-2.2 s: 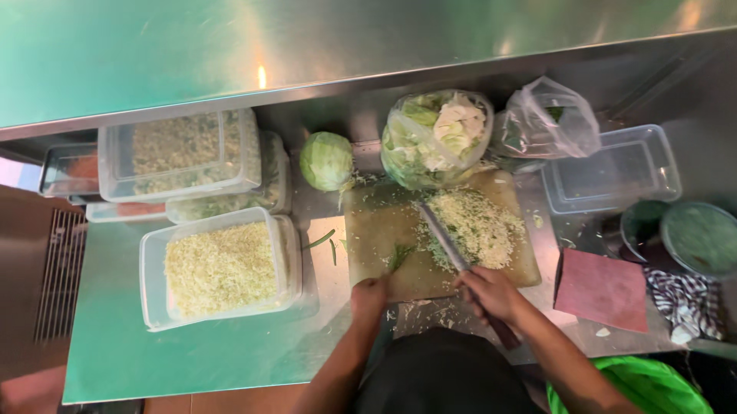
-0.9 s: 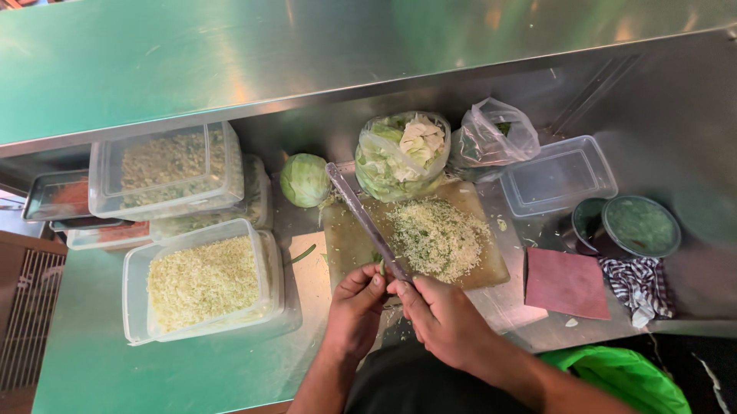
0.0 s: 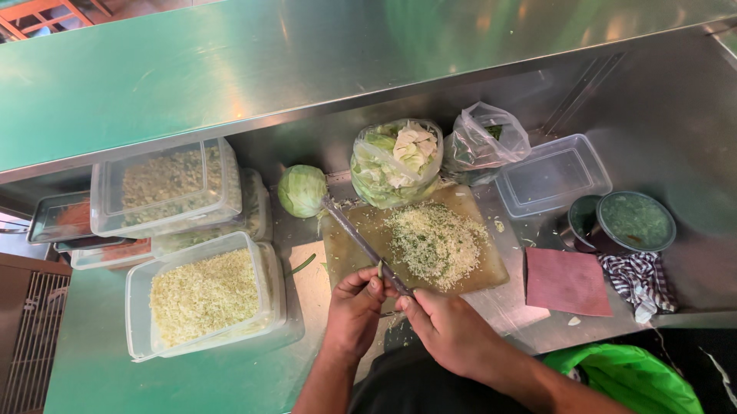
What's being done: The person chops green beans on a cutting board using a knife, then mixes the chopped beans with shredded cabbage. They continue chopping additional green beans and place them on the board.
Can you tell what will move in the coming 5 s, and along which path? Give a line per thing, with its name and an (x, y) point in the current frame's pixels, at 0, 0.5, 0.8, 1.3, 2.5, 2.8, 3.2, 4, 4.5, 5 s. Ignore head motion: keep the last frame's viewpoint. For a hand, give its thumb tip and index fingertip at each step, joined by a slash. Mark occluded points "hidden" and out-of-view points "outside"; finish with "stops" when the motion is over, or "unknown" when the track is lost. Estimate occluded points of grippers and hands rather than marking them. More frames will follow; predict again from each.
long kitchen knife: (380, 265) (383, 276) (384, 276) (386, 272) (395, 247) (405, 240) (387, 259) (382, 272) (378, 278) (381, 273)
left hand: (377, 281)/(383, 272) (377, 280)/(359, 240) (375, 274)/(362, 238) (372, 273)/(380, 276) (397, 291)/(407, 293) (381, 284)/(391, 280) (382, 287)/(388, 281) (377, 287)/(383, 287) stops
right hand: (404, 304)/(415, 315) (405, 307)/(406, 315) (407, 309)/(406, 322) (408, 305)/(407, 315) (405, 288)/(403, 279) (410, 286)/(402, 284) (413, 297)/(398, 302) (408, 308)/(396, 317) (401, 312)/(407, 321) (407, 307)/(401, 319)

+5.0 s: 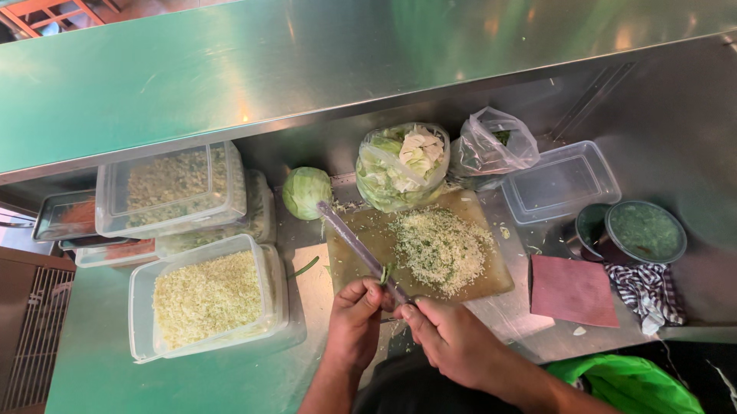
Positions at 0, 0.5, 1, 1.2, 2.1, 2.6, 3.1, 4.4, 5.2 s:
long kitchen knife: (383, 278) (383, 276) (381, 281) (385, 280) (437, 280) (436, 291) (444, 310) (380, 275) (383, 271)
green bean: (385, 276) (386, 273) (385, 269) (386, 267) (380, 284) (377, 293) (377, 293) hidden hidden
green bean: hidden hidden hidden hidden hidden hidden (328, 299) (373, 277) (377, 268)
left hand: (375, 289)/(379, 292) (377, 288)/(380, 292) (374, 283)/(384, 289) (375, 279)/(385, 287) (380, 291)/(375, 294) (346, 332)/(333, 326) (323, 315)/(318, 316) (370, 288)/(379, 278) (373, 278)/(383, 273)
right hand: (408, 313)/(402, 326) (407, 312)/(411, 324) (405, 314)/(410, 329) (407, 310)/(399, 324) (439, 288)/(431, 300) (441, 301)/(434, 313) (443, 317)/(437, 328) (399, 312)/(403, 312) (407, 313)/(419, 318)

